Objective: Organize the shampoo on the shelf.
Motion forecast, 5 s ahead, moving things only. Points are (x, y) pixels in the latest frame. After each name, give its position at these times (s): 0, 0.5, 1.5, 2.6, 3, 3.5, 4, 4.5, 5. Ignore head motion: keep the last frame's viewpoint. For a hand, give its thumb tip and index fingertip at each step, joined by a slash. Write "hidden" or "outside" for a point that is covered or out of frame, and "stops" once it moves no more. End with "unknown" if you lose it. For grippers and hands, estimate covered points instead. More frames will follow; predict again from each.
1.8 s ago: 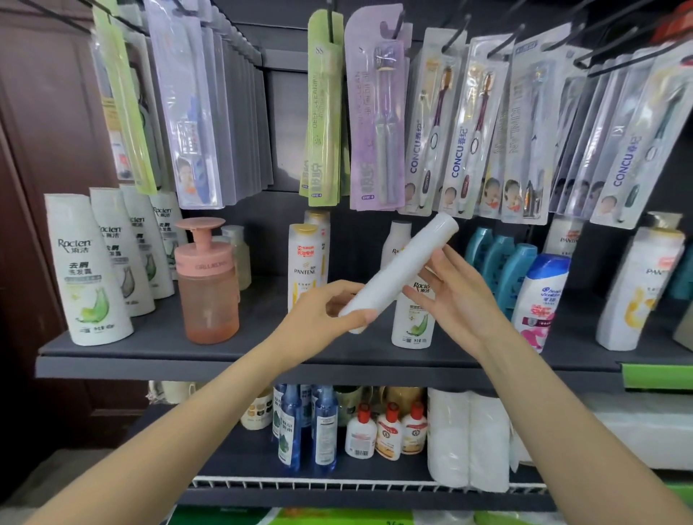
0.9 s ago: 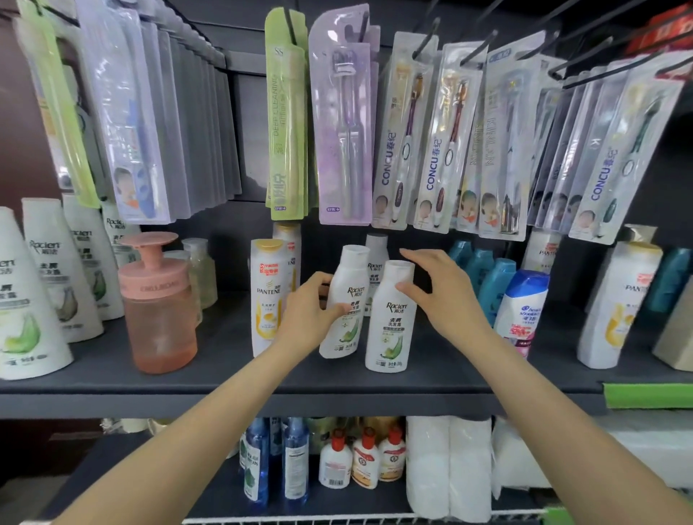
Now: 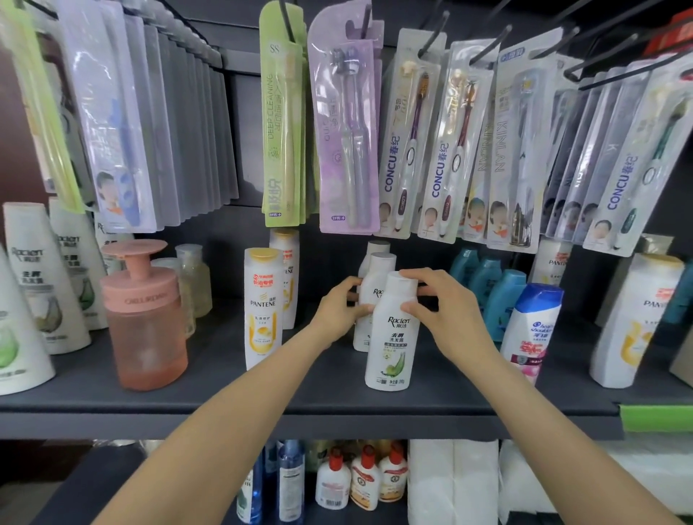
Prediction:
small white Rocien shampoo bottle: (374, 252) (374, 252) (437, 300) (433, 375) (407, 371) (414, 357) (454, 324) (461, 324) (424, 306)
left hand: (376, 305)/(369, 285) (392, 259)/(383, 237) (395, 266)/(385, 250) (393, 388)/(386, 358) (362, 403)/(364, 344) (363, 392)/(364, 323) (405, 344)/(418, 340) (391, 258)/(384, 245) (385, 263)/(383, 247)
right hand: (405, 302)/(399, 271) (431, 270)/(425, 259) (421, 267)/(418, 263) (467, 300)/(453, 306) (447, 321)/(440, 313) (457, 325)/(446, 293) (468, 296)/(475, 272) (450, 301)/(462, 284) (417, 290)/(425, 279)

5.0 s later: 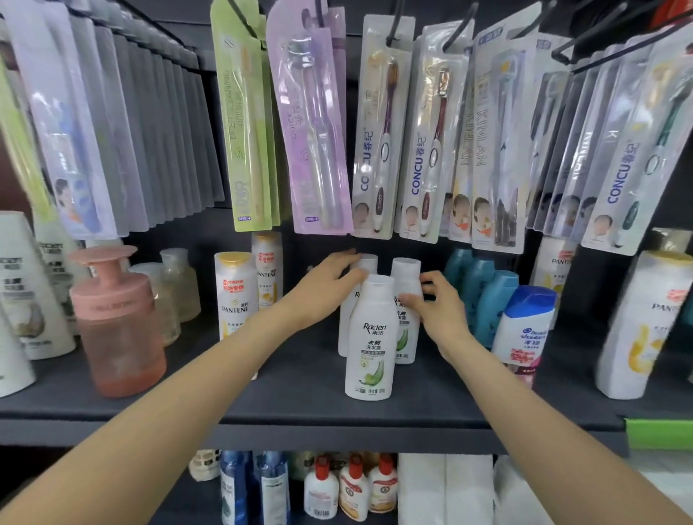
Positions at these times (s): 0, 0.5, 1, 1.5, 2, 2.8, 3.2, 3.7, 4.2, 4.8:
small white Rocien shampoo bottle: (353, 305) (354, 298) (352, 294) (352, 294) (354, 290) (347, 293) stops
small white Rocien shampoo bottle: (405, 312) (400, 298) (384, 269) (376, 266) (364, 252) (356, 258) stops
left hand: (362, 266)/(364, 249) (352, 255)/(365, 252) (343, 264)/(360, 252) (337, 272)/(360, 252) (335, 275)/(359, 252) (332, 277)/(334, 264) (255, 264)/(262, 261) (206, 289)/(220, 263) (201, 336)/(211, 302) (178, 367)/(181, 310)
right hand: (401, 294)/(411, 282) (395, 282)/(405, 269) (379, 277)/(385, 264) (380, 271)/(379, 259) (370, 267)/(369, 256) (408, 272)/(395, 265) (342, 251)/(324, 246) (224, 289)/(237, 269) (231, 284)/(242, 273) (244, 297)/(242, 296)

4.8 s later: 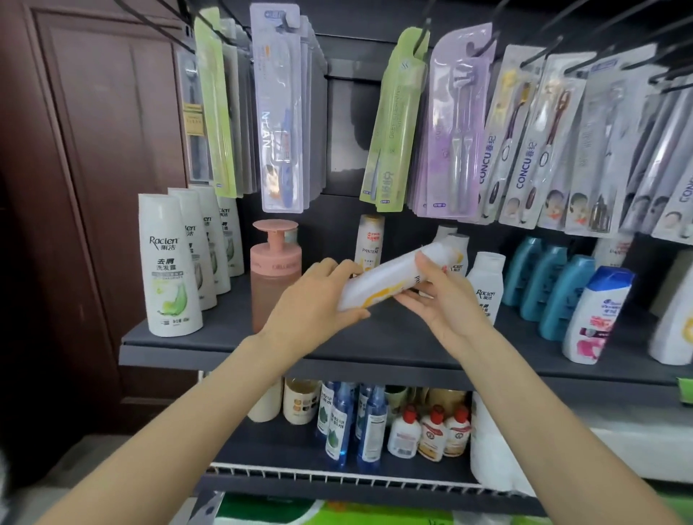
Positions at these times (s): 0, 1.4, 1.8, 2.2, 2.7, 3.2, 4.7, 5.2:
white and gold Pantene bottle: (398, 275) (390, 278) (378, 287) (377, 289) (376, 287) (378, 285) (386, 289) (386, 289)
white and gold Pantene bottle: (369, 246) (369, 246) (369, 246) (369, 246) (369, 246) (368, 233) (430, 302) (431, 276)
left hand: (369, 308)/(362, 268) (359, 314)/(366, 296) (380, 285)/(375, 257) (378, 287)/(370, 263) (378, 240)/(379, 221) (380, 251)/(381, 234) (421, 270)/(422, 239) (419, 306)/(414, 273)
right hand: (416, 259)/(410, 259) (403, 251)/(400, 244) (372, 262)/(389, 246) (384, 266)/(386, 248) (401, 246)/(392, 242) (369, 229)/(381, 221) (450, 245)/(446, 251) (466, 256)/(451, 261)

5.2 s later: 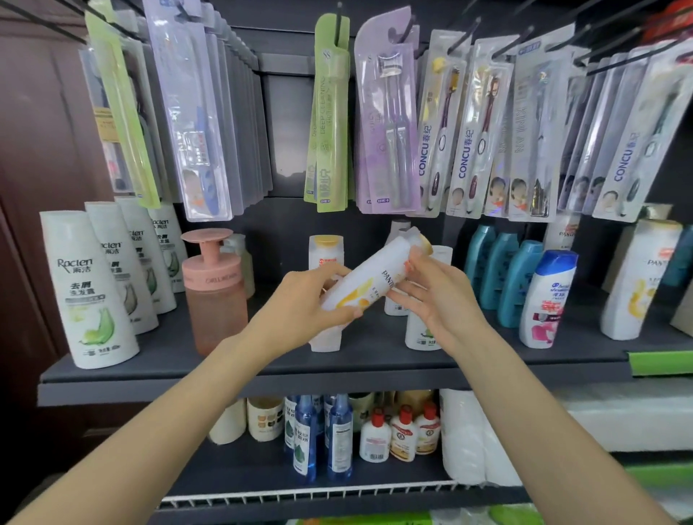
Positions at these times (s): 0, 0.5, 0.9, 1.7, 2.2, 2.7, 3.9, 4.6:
white and gold Pantene bottle: (374, 276) (364, 280) (363, 273) (378, 261) (366, 286) (360, 279) (321, 231) (321, 229)
left hand: (361, 309)/(355, 274) (333, 324)/(336, 277) (323, 315)/(324, 259) (338, 281)/(342, 260) (326, 259)/(333, 230) (327, 266)/(333, 231) stops
right hand: (407, 252)/(394, 258) (405, 258)/(396, 251) (400, 260)/(389, 241) (393, 238)/(397, 229) (360, 266)/(375, 258) (360, 242)/(369, 220) (324, 236)/(327, 226) (332, 241)/(337, 231)

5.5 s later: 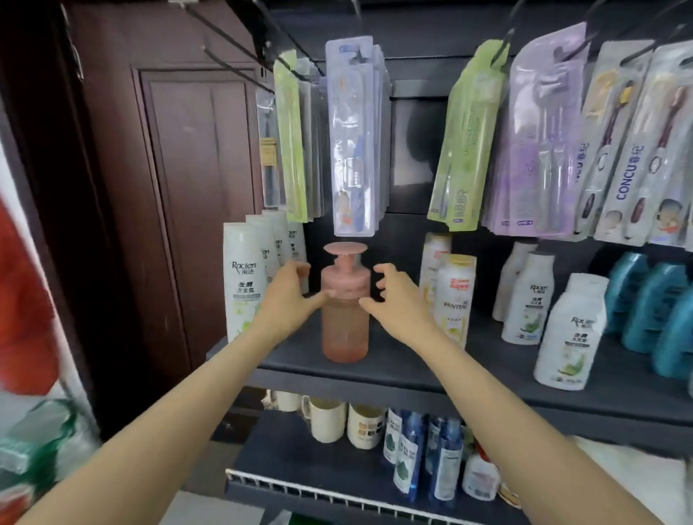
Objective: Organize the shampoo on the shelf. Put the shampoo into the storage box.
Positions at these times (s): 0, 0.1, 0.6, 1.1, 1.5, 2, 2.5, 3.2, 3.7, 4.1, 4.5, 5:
pink pump bottle: (345, 311) (345, 311) (345, 311) (377, 325) (412, 323) outside hidden hidden hidden hidden hidden hidden
left hand: (333, 290)/(309, 266) (337, 295)/(313, 263) (351, 291)/(336, 266) (343, 296)/(352, 288) (398, 365)/(404, 329) outside/(664, 449) unknown
right hand: (360, 297)/(370, 267) (343, 313)/(369, 278) (327, 318)/(349, 296) (361, 325)/(384, 304) (404, 324)/(414, 304) outside unknown

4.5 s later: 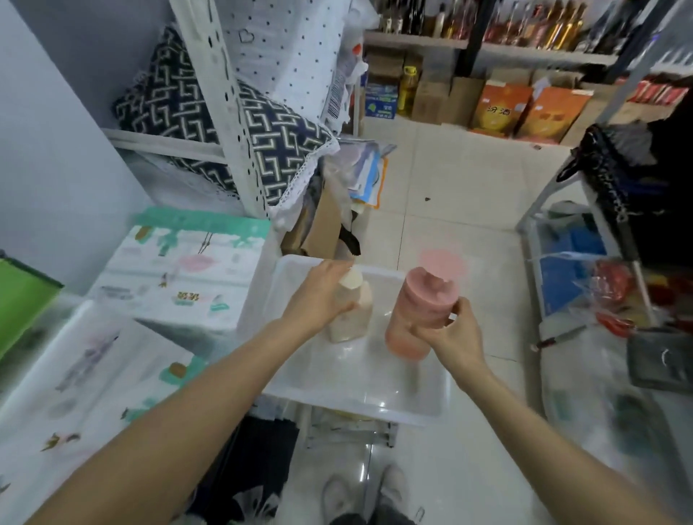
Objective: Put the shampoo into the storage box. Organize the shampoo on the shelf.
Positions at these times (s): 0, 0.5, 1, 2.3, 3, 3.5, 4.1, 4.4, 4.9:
pink pump bottle: (420, 311) (389, 314) (378, 312) (450, 448) hidden hidden hidden hidden hidden
beige pump bottle: (351, 308) (342, 301) (334, 301) (381, 445) hidden hidden hidden hidden hidden
left hand: (357, 303)/(351, 262) (341, 279)/(336, 259) (334, 281)/(334, 260) outside unknown
right hand: (408, 326)/(435, 300) (377, 333)/(401, 308) (377, 329)/(397, 285) outside unknown

